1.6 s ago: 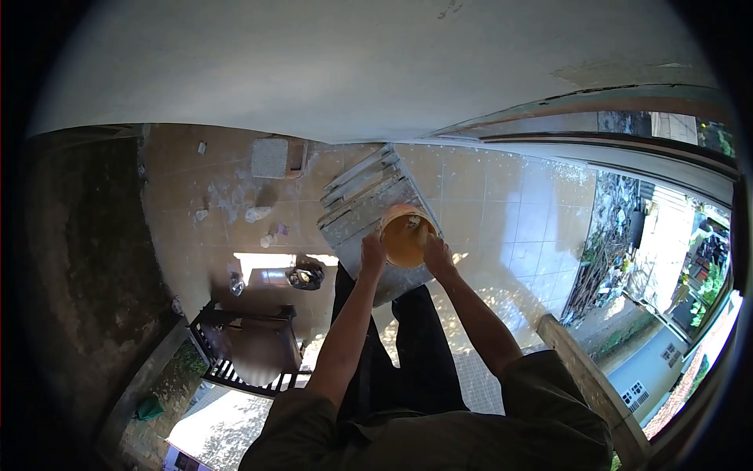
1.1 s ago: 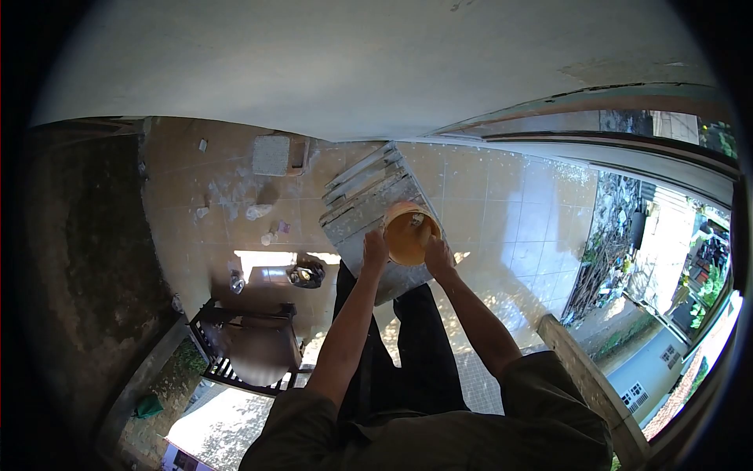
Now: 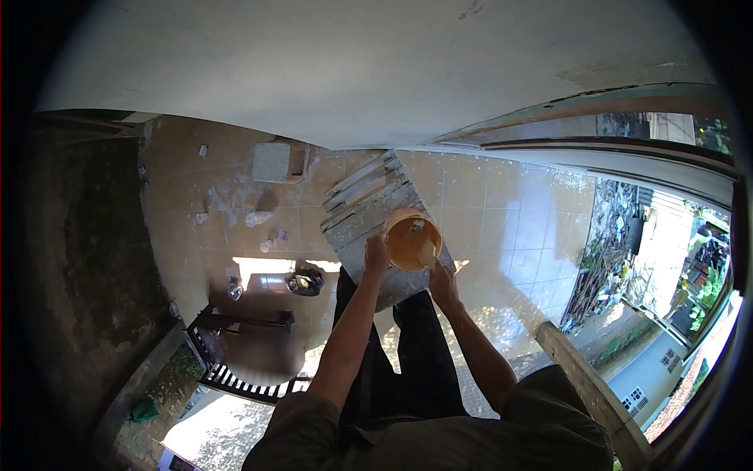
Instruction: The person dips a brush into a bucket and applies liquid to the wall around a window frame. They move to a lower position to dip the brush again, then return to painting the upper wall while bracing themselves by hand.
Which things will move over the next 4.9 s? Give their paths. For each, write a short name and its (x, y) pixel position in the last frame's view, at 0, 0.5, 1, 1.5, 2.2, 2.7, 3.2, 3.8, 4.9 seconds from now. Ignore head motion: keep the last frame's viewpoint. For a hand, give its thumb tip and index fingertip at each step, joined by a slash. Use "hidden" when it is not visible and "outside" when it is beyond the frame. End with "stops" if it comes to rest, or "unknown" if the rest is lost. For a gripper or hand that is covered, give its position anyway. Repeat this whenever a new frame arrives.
wide paint brush: (428, 256) (432, 263) (487, 250) hidden hidden hidden hidden hidden hidden
orange paint bucket: (413, 240) (415, 242) (419, 260) stops
right hand: (433, 269)/(433, 264) (440, 285)/(442, 274) (498, 290)/(495, 271) unknown

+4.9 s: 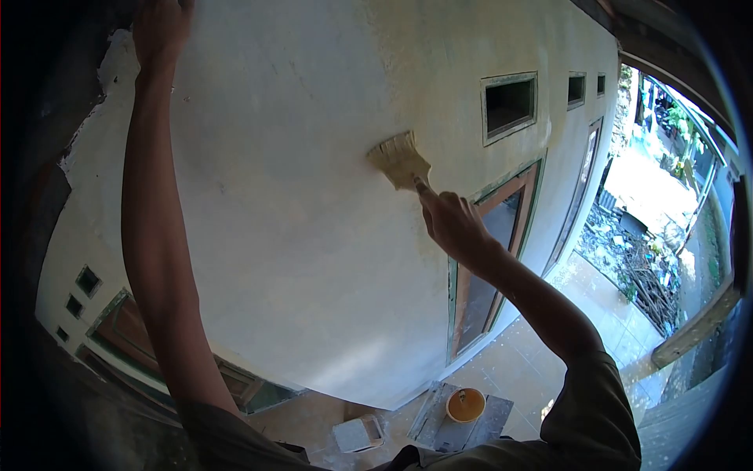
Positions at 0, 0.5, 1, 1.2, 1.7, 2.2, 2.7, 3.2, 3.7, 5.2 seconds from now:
wide paint brush: (402, 162) (409, 210) (404, 139) (400, 101) (403, 162) (419, 206) (429, 238) (389, 105) hidden hidden
right hand: (428, 204)/(422, 178) (441, 211)/(433, 201) unknown

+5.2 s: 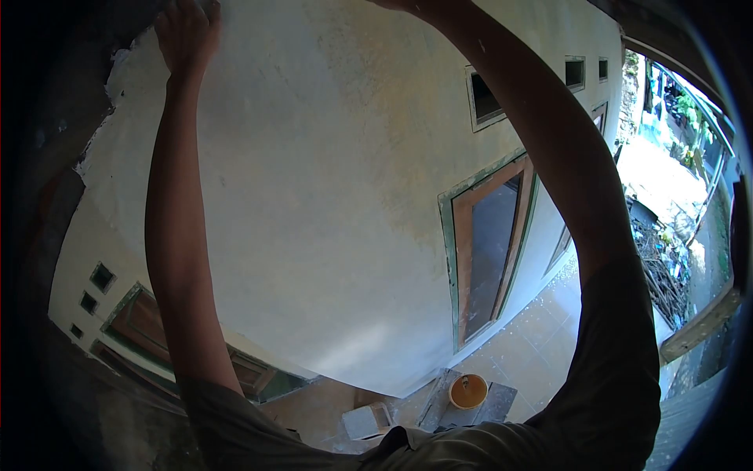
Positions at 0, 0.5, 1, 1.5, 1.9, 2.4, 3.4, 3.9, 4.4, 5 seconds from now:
wide paint brush: hidden (409, 160) (428, 241) (373, 52) (389, 91) (405, 134) outside (388, 84) (411, 162) (451, 300)

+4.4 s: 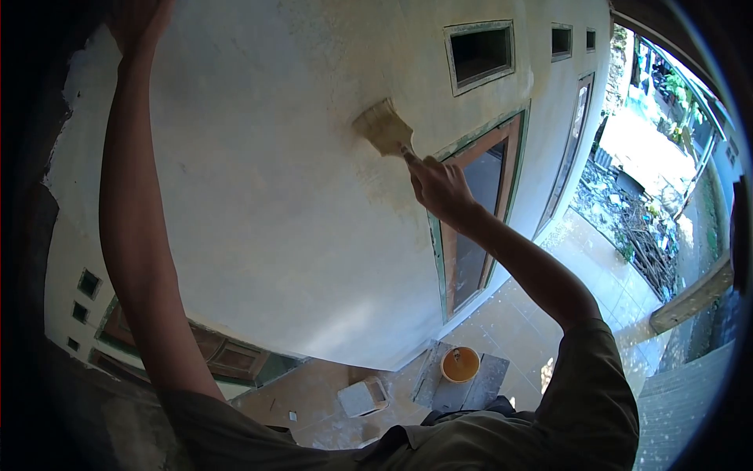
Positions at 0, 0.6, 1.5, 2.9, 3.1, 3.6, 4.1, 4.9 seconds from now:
wide paint brush: (386, 130) (436, 274) (468, 352) (461, 357) (462, 357) (470, 367) stops
left hand: outside outside (348, 219)/(334, 197) unknown
right hand: (414, 173)/(406, 148) (449, 290)/(451, 282) (470, 357)/(474, 360) (462, 366)/(467, 364) (463, 365)/(467, 364) (477, 372)/(476, 379) (483, 367)/(483, 369) (482, 377)/(482, 373)

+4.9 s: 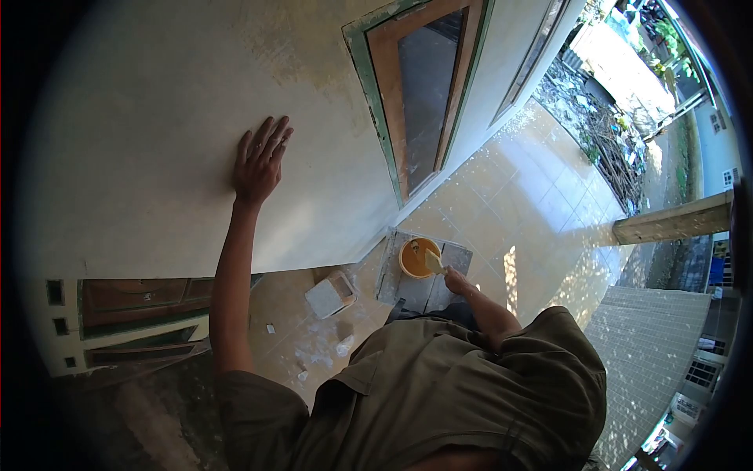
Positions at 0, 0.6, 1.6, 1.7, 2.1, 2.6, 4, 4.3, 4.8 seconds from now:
wide paint brush: (434, 263) (435, 260) (422, 103) (412, 74) hidden hidden hidden outside hidden
left hand: (278, 149)/(289, 129) (271, 163)/(287, 140) unknown
right hand: (445, 274)/(445, 269) (451, 268)/(451, 276) (504, 79)/(488, 90) (501, 50)/(480, 59) unknown

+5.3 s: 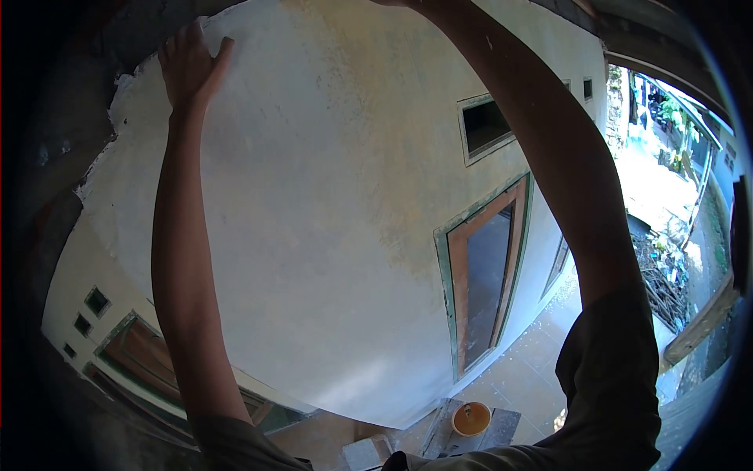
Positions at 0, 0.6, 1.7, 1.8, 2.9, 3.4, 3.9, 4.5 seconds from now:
wide paint brush: (387, 124) (389, 126) hidden hidden (429, 252) (358, 41) (360, 73) (362, 110)
right hand: outside (420, 165)/(409, 146) (382, 15)/(383, 8) (369, 7)/(373, 0) (453, 260)/(445, 252) (389, 28)/(387, 22) outside (397, 148)/(387, 130)

